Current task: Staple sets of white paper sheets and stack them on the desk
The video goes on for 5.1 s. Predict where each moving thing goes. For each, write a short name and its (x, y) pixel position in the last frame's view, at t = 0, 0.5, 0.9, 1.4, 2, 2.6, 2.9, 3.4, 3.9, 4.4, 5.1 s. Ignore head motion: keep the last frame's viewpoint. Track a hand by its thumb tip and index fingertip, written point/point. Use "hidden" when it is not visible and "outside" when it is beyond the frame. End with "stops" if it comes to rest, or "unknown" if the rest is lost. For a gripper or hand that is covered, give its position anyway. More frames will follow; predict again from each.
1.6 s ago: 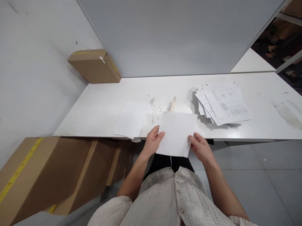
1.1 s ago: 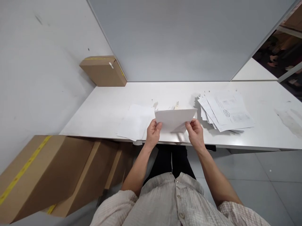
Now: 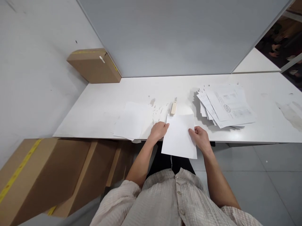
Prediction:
set of white paper sheets: (180, 136) (181, 135) (181, 135) (181, 135) (167, 142) (130, 120) stops
set of white paper sheets: (231, 105) (231, 105) (231, 105) (231, 105) (231, 105) (231, 105) (231, 105) (222, 103) (168, 138) (172, 139) (173, 133)
left hand: (169, 124)/(165, 132) (170, 122)/(166, 126) (166, 119)/(172, 112) (164, 120)/(172, 113) (149, 133)/(152, 133) (125, 113)/(124, 109) (128, 112)/(122, 103) (156, 130)/(155, 123) (149, 128)/(159, 127) (160, 133)/(161, 132) (157, 124)/(154, 131)
right hand: (189, 130)/(194, 134) (191, 130)/(195, 134) (192, 130)/(194, 133) (191, 130)/(195, 133) (177, 134)/(179, 137) (191, 138)/(190, 137) (223, 115)/(228, 111) (233, 108)/(229, 108) (188, 142)/(187, 144) (188, 145)/(189, 151) (192, 142)/(189, 138)

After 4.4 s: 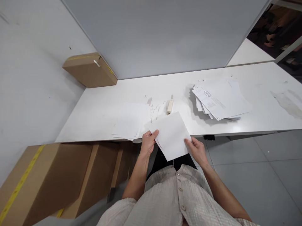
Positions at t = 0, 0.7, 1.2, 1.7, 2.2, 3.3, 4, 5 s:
set of white paper sheets: (170, 135) (170, 130) (174, 136) (172, 111) (170, 117) (180, 134) (180, 132) (179, 131)
left hand: (158, 130)/(159, 129) (154, 121)/(152, 129) (165, 120)/(163, 123) (152, 113)/(151, 111) (155, 119)/(154, 113) (163, 120)/(164, 118) (162, 117)/(168, 110) (162, 118)/(168, 111)
right hand: (186, 140)/(188, 146) (190, 137)/(187, 133) (185, 139)/(182, 137) (186, 121)/(185, 118) (181, 120)/(180, 117) (186, 129)/(186, 130) (187, 127)/(185, 128) (187, 127)/(185, 126)

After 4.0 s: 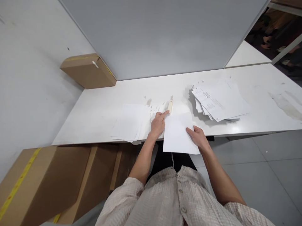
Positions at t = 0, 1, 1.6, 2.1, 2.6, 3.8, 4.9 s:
set of white paper sheets: (180, 133) (179, 133) (169, 140) (126, 121) (125, 123) stops
set of white paper sheets: (218, 101) (218, 101) (218, 101) (218, 101) (217, 101) (171, 133) (161, 134)
left hand: (162, 118)/(168, 111) (162, 119)/(168, 113) (156, 137)/(158, 136) (119, 118)/(117, 120) (129, 121)/(120, 112) (169, 134)/(168, 129) (150, 129)/(151, 132)
right hand: (187, 129)/(186, 129) (187, 128)/(185, 128) (178, 135)/(176, 133) (189, 135)/(187, 135) (210, 115)/(214, 113) (182, 145)/(182, 139) (212, 128)/(212, 135)

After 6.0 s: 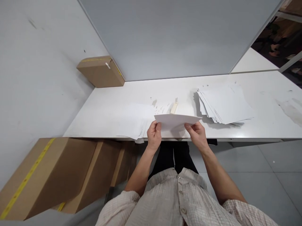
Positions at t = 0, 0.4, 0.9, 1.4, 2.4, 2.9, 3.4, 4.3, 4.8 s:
set of white paper sheets: (176, 124) (175, 122) (176, 123) (181, 141) (184, 132) (184, 131) (185, 132) (132, 120) (134, 120)
left hand: (160, 123)/(162, 126) (160, 123)/(160, 129) (161, 123)/(161, 131) (168, 132)/(168, 137) (167, 118)/(172, 111) (166, 119)/(173, 113) (166, 119)/(170, 110) (126, 117)/(123, 118) (142, 122)/(136, 114)
right hand: (186, 124)/(185, 120) (186, 124)/(184, 121) (187, 125)/(186, 123) (188, 136)/(188, 131) (191, 129)/(192, 124) (192, 129)/(192, 124) (192, 130)/(193, 125) (196, 134)/(196, 128) (217, 116)/(225, 111)

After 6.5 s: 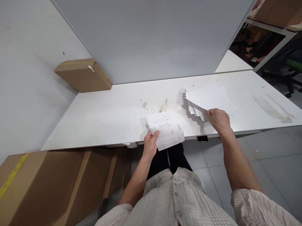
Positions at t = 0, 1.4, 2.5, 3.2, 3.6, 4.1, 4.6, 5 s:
set of white paper sheets: (207, 100) (166, 134) (163, 140) (166, 141) (168, 143) (166, 132) (165, 127) (166, 132)
white sheet with printed table: (166, 129) (164, 129) (178, 123) (193, 117) (215, 103) (212, 103) stops
left hand: (158, 131)/(158, 126) (158, 140)/(164, 137) (156, 135)/(158, 132) (156, 135)/(159, 142) (157, 137)/(158, 135) (151, 136)/(153, 131) (153, 132)/(156, 129) (153, 132)/(152, 141)
right hand: (207, 111)/(208, 117) (166, 148)/(164, 151) (174, 141)/(175, 145) (204, 115)/(204, 119) (229, 94)/(233, 93) (178, 131)/(176, 128) (174, 125)/(174, 122) (177, 131)/(176, 130)

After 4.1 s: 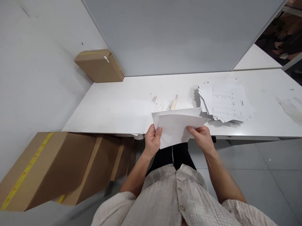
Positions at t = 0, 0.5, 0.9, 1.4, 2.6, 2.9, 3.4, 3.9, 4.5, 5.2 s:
set of white paper sheets: (176, 126) (176, 122) (175, 127) (183, 133) (182, 130) (178, 137) (133, 120) stops
white sheet with printed table: (228, 104) (228, 104) (228, 104) (228, 104) (228, 104) (228, 104) (228, 104) (227, 102) (181, 117) (184, 126)
left hand: (161, 129)/(162, 125) (163, 125)/(165, 123) (163, 126)/(161, 134) (167, 125)/(167, 131) (167, 116)/(171, 108) (165, 129)/(165, 129) (126, 116)/(122, 114) (166, 122)/(165, 115) (172, 119)/(176, 117) (175, 124)/(175, 120)
right hand: (188, 128)/(186, 124) (185, 121)/(185, 118) (186, 127)/(185, 126) (190, 129)/(189, 129) (190, 125)/(189, 126) (185, 130)/(183, 130) (193, 127)/(192, 126) (213, 116)/(215, 110) (202, 128)/(193, 129) (216, 114)/(218, 112)

